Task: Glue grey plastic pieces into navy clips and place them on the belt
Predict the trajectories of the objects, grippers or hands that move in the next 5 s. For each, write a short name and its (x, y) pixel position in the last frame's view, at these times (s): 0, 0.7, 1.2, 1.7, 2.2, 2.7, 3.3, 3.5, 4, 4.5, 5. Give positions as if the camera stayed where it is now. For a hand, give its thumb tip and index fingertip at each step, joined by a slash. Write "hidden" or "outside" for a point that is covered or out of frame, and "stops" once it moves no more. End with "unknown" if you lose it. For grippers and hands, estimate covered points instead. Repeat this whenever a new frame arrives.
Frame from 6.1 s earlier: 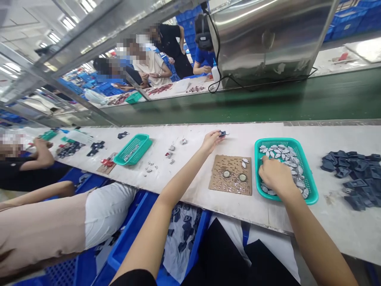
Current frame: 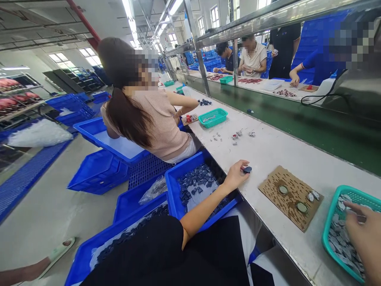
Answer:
navy plastic clip: (247, 169) (298, 159) (300, 162) (299, 169) (302, 168) (307, 170) (309, 163) (310, 162) (303, 160) (302, 164) (313, 164)
small grey plastic piece: hidden (346, 201) (350, 200) (344, 200) (332, 196) (325, 195) (306, 197) (307, 197) (302, 201) (301, 202) (306, 199)
left hand: (250, 176)/(250, 165) (295, 163)/(304, 154) (297, 165)/(304, 160) (300, 164)/(312, 166) (300, 166)/(315, 164) (303, 169)/(316, 162) (303, 156)/(318, 158) (303, 159)/(315, 155) (286, 150)/(308, 157) (285, 159)/(303, 154) (303, 163)/(319, 164)

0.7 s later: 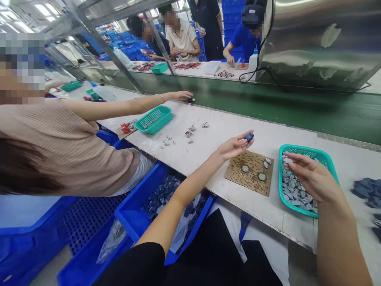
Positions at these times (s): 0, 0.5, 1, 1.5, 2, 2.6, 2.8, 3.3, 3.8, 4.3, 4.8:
navy plastic clip: (249, 137) (251, 139) (252, 146) (253, 145) (257, 145) (257, 138) (257, 137) (252, 138) (252, 142) (260, 138) (263, 157)
small grey plastic piece: (288, 160) (289, 159) (286, 162) (278, 162) (274, 162) (262, 169) (263, 169) (261, 174) (261, 174) (264, 170) (277, 161)
left hand: (247, 142)/(252, 131) (250, 143)/(254, 136) (252, 141)/(260, 139) (251, 144)/(262, 137) (254, 146)/(262, 135) (250, 134)/(262, 132) (252, 137)/(259, 130) (238, 132)/(254, 134) (239, 141)/(250, 132) (253, 140)/(264, 136) (264, 160)/(268, 157)
right hand: (288, 161)/(284, 155) (288, 160)/(285, 157) (287, 159)/(284, 160) (276, 163)/(275, 159) (273, 162)/(275, 158) (265, 167)/(262, 170) (264, 167)/(264, 169) (262, 170)/(263, 173) (263, 171)/(262, 174) (266, 167)/(264, 170) (278, 158)/(279, 160)

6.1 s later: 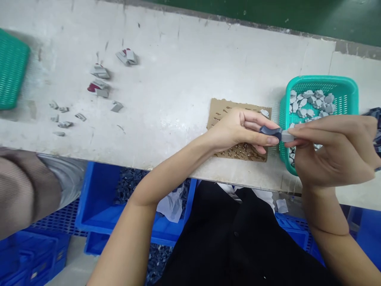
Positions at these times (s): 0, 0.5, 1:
navy plastic clip: (271, 133) (268, 131) (262, 128)
small grey plastic piece: (288, 137) (282, 133) (279, 133)
left hand: (281, 145)/(279, 132) (276, 143)/(272, 129) (270, 139)/(266, 124)
right hand: (298, 125)/(289, 133) (286, 127)/(286, 134) (289, 130)/(281, 140)

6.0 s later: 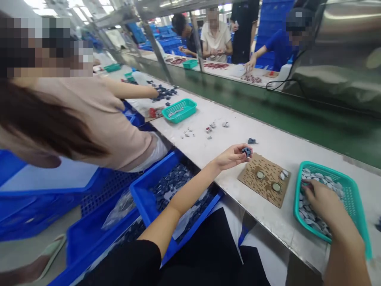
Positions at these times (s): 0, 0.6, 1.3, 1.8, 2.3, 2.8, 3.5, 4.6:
navy plastic clip: (247, 152) (269, 160) (274, 167) (273, 164) (274, 155) (271, 155) (277, 172) (276, 176)
small grey plastic piece: hidden (311, 178) (299, 173) (284, 179) (276, 184) (277, 183) (307, 191) (287, 184)
left hand: (247, 156)/(249, 152) (271, 164)/(270, 161) (275, 168)/(278, 170) (274, 164)/(280, 168) (273, 152)/(280, 156) (272, 155)/(277, 158) (279, 175)/(283, 175) (278, 179)/(283, 179)
right hand: (305, 183)/(301, 183) (311, 174)/(305, 178) (299, 172)/(298, 172) (281, 179)/(283, 178) (276, 182)/(278, 182) (279, 181)/(278, 179) (299, 185)/(302, 183) (280, 181)/(284, 180)

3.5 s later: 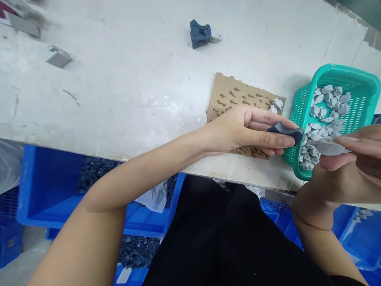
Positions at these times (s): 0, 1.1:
navy plastic clip: (287, 133) (284, 142)
small grey plastic piece: (329, 148) (304, 151)
left hand: (303, 150)/(299, 136) (297, 159)/(295, 143)
right hand: (318, 141)/(317, 128) (284, 141)/(297, 145)

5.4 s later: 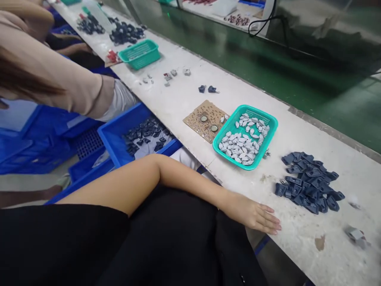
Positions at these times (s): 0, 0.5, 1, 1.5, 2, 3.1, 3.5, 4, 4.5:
white glue bottle with blue nozzle: hidden hidden (192, 155) (164, 115) (171, 113) (174, 113) (174, 112) (173, 113) (173, 115)
left hand: (262, 224)/(272, 237) (259, 228)/(282, 239) (163, 140)/(193, 139) (157, 110)/(164, 110) (165, 107)/(170, 107) (169, 105)/(172, 106) (169, 105)/(172, 106) (168, 105)/(171, 106) (159, 113)/(166, 112)

